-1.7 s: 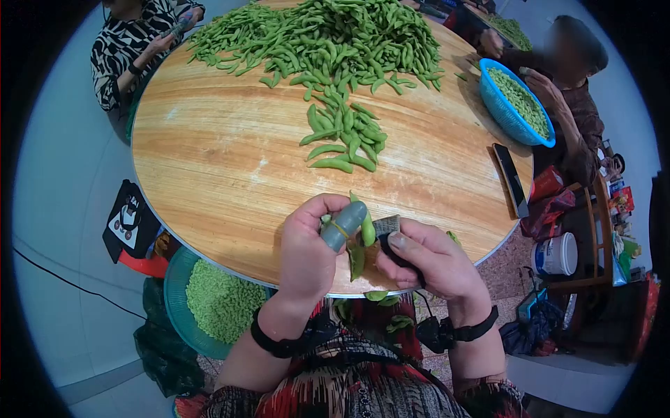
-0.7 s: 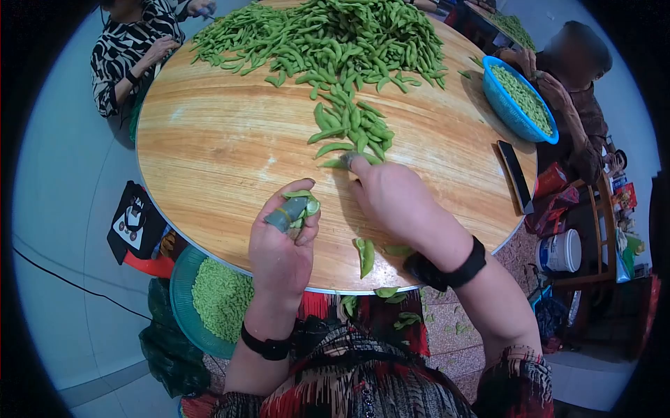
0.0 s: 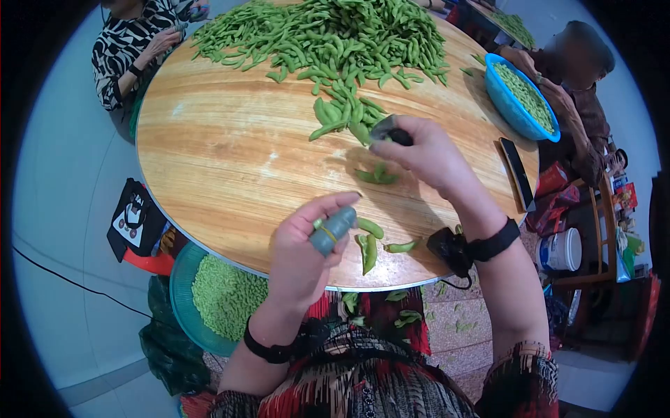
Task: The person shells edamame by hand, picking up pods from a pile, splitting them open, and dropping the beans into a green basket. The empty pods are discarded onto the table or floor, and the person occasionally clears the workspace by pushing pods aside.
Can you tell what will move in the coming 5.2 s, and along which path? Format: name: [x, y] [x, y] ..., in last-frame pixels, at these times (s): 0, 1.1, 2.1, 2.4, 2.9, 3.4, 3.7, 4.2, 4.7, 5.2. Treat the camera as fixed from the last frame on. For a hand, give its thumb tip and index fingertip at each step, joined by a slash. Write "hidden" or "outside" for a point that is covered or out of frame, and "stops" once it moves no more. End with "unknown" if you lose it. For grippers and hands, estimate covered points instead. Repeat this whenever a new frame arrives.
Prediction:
small shelling blade: [385, 130] [398, 219] [396, 180] [394, 187] [424, 199] [397, 159] [397, 170] [387, 200] [391, 194] [392, 177]
green edamame pod: [360, 133] [382, 224] [383, 220] [398, 242] [428, 242] hidden hidden hidden hidden hidden
green edamame pod: [375, 179] [375, 179] [375, 179] [375, 179] [375, 179] [375, 179] [369, 167] [363, 200] [356, 190] [356, 185]
left hand: [340, 223]/[351, 194] [375, 217]/[373, 209] [381, 216]/[377, 170] [388, 226]/[404, 192] [358, 242]/[358, 229] [358, 243]/[358, 232] [352, 196]/[360, 182] [357, 194]/[361, 191] [376, 204]/[374, 193] [366, 201]/[363, 166]
right hand: [372, 152]/[379, 145] [396, 228]/[395, 248] [389, 192]/[381, 197] [399, 188]/[401, 197] [438, 200]/[432, 207] [393, 184]/[402, 169] [380, 181]/[390, 187] [394, 203]/[386, 223] [386, 207]/[381, 224] [380, 189]/[383, 206]

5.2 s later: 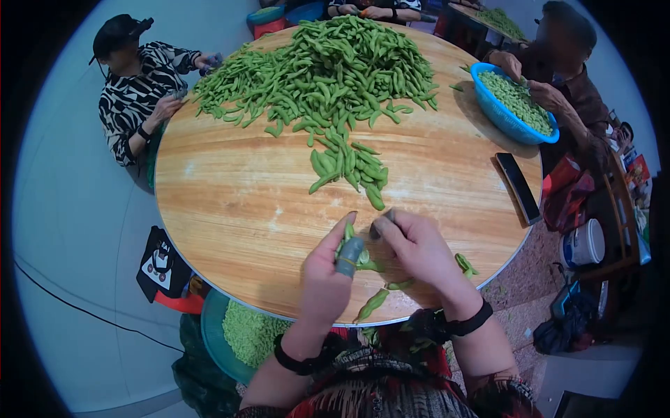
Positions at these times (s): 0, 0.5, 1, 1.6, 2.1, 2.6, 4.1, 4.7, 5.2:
small shelling blade: [381, 224] [381, 227] [387, 224] [382, 239] [377, 252] [379, 255] [378, 256] [379, 294] [385, 195]
green edamame pod: [373, 265] [373, 265] [373, 265] [373, 265] hidden hidden [357, 265] [367, 367] hidden
green edamame pod: [351, 234] [366, 254] [367, 254] hidden hidden hidden hidden hidden hidden
green edamame pod: [375, 196] [375, 196] [375, 196] [373, 199] [363, 259] [367, 269] hidden hidden hidden
left hand: [359, 250]/[354, 217] [370, 263]/[361, 217] [361, 252]/[360, 242] [333, 243]/[344, 233] [352, 249]/[356, 242] [358, 255]/[364, 252] [344, 260]/[351, 253] [195, 281]/[207, 269] [195, 321]/[187, 313]
right hand: [370, 237]/[377, 250] [370, 240]/[373, 246] [373, 228]/[375, 237] [375, 210]/[389, 202] [380, 261]/[382, 282] [376, 262]/[375, 279] [370, 275]/[377, 273] [386, 310]/[390, 303] [384, 208]/[391, 198]

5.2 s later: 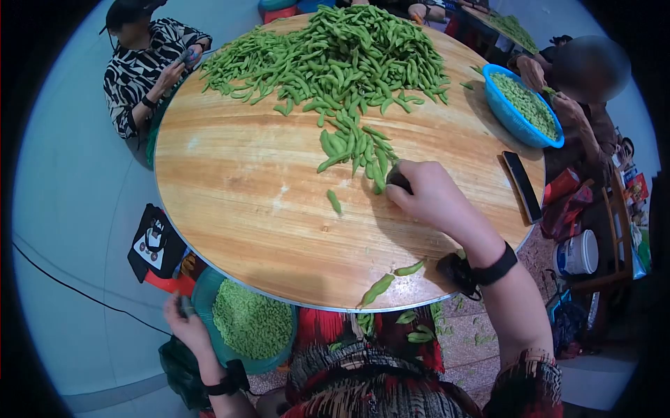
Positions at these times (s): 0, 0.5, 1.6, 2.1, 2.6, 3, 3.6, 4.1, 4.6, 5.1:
small shelling blade: [397, 178] [384, 241] [375, 213] [366, 214] [354, 203] [379, 265] [380, 210] [387, 235] [377, 241] [373, 218]
green edamame pod: [334, 202] [334, 202] [334, 202] [334, 202] [334, 202] [334, 202] [360, 217] [370, 242] [364, 257] [355, 233]
green edamame pod: hidden [368, 250] [358, 225] [341, 218] [357, 242] [428, 348] hidden hidden hidden hidden
left hand: [186, 301]/[178, 293] [355, 236]/[364, 229] [354, 228]/[355, 205] [340, 227]/[342, 195] [346, 233]/[357, 213] [343, 251]/[350, 237] [326, 243]/[332, 226] [358, 240]/[361, 230] [358, 242]/[365, 234] [343, 233]/[353, 216]
right hand: [394, 191]/[402, 182] [387, 251]/[384, 272] [371, 223]/[374, 239] [354, 234]/[362, 227] [363, 213]/[356, 207] [383, 272]/[376, 266] [364, 230]/[378, 230] [391, 243]/[380, 257] [377, 248]/[374, 265] [370, 219]/[378, 228]

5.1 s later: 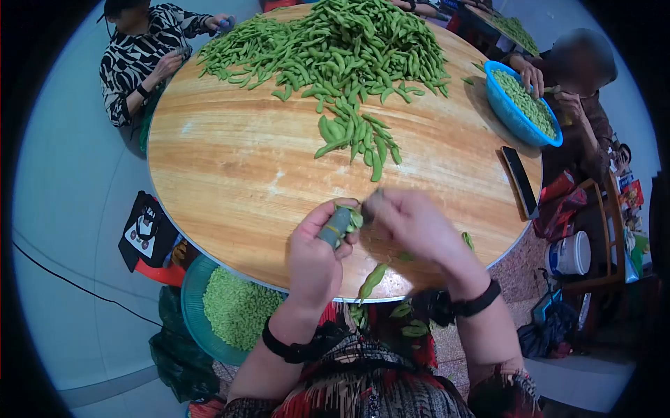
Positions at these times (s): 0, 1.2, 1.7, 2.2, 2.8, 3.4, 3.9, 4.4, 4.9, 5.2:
small shelling blade: [373, 205] [386, 228] [384, 219] [396, 209] [390, 222] [334, 146] [363, 156] [388, 211] [385, 226] [382, 235]
green edamame pod: [377, 167] [372, 240] [358, 221] [374, 227] [371, 247] hidden hidden hidden hidden hidden
green edamame pod: hidden [367, 159] [367, 159] [367, 159] [367, 159] [357, 161] [349, 163] [370, 229] [371, 238] [366, 250]
left hand: [341, 219]/[352, 202] [362, 230]/[363, 223] [362, 234]/[362, 206] [368, 244]/[368, 216] [361, 232]/[371, 221] [206, 292]/[203, 279] [287, 240]/[282, 221] [354, 237]/[363, 211] [362, 230]/[360, 221] [359, 232]/[362, 232]
right hand: [370, 206]/[377, 216] [384, 240]/[388, 259] [378, 230]/[383, 246] [384, 225]/[384, 233] [375, 238]/[385, 233] [338, 159]/[342, 155] [356, 170]/[370, 162] [374, 226]/[383, 242] [380, 241]/[383, 260] [379, 252]/[387, 271]

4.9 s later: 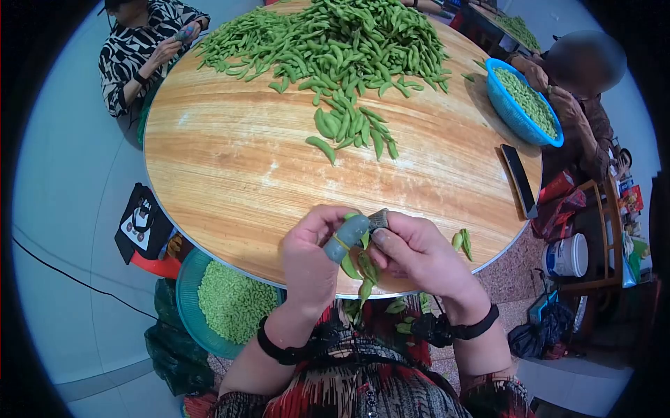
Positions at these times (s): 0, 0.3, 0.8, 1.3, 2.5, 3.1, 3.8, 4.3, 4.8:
small shelling blade: [378, 220] [374, 229] [380, 213] [396, 146] [392, 211] [387, 229] [383, 134] [406, 184] [388, 224]
green edamame pod: [362, 232] [357, 245] [360, 218] [365, 228] stops
green edamame pod: [377, 143] [377, 143] [377, 143] [378, 143] [368, 229] [372, 242] [343, 202] hidden hidden
green edamame pod: hidden hidden hidden hidden [376, 142] [376, 142] [374, 167] [373, 185] [364, 228]
left hand: [354, 224]/[352, 215] [351, 225]/[354, 226] [353, 229]/[357, 208] [345, 223]/[359, 200] [367, 240]/[374, 214] [364, 228]/[369, 230] [334, 206]/[342, 183] [358, 207]/[367, 192] [367, 219]/[376, 218]
right hand: [372, 235]/[375, 255] [371, 247]/[379, 267] [375, 228]/[379, 243] [396, 153]/[406, 152] [381, 224]/[383, 237] [382, 239]/[379, 255] [377, 138]/[384, 142] [399, 196]/[411, 201] [387, 234]/[386, 253]

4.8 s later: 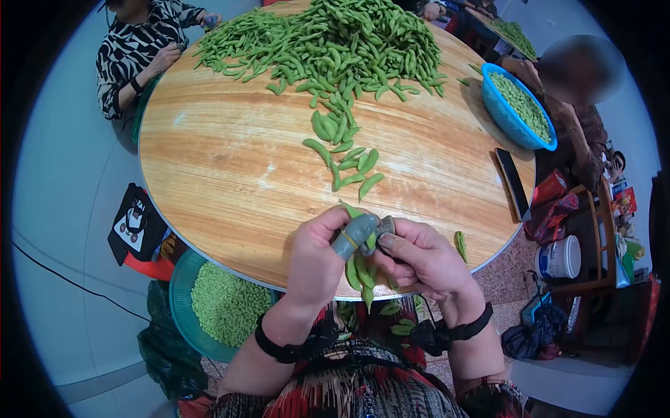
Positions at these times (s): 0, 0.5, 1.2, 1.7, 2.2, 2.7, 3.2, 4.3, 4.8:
small shelling blade: [386, 227] [384, 219] [385, 224] [384, 182] [376, 222] [375, 228] [375, 216] [373, 221] [365, 219]
green edamame pod: [364, 230] [360, 216] [368, 266] hidden hidden hidden hidden hidden hidden
green edamame pod: [370, 185] [370, 185] [370, 185] [369, 172] [356, 221] [360, 237] [359, 220] hidden hidden
left hand: [366, 221]/[374, 221] [367, 230]/[363, 204] [354, 270]/[355, 247] [331, 215]/[339, 198] [342, 208]/[342, 202] [358, 229]/[359, 218] [360, 224]/[362, 205] [345, 230]/[349, 213] [343, 224]/[345, 215]
right hand: [385, 236]/[384, 255] [378, 230]/[380, 246] [392, 232]/[385, 238] [378, 194]/[383, 180] [381, 230]/[378, 254] [372, 242]/[364, 254] [369, 225]/[371, 242] [364, 237]/[374, 232] [365, 225]/[360, 242]

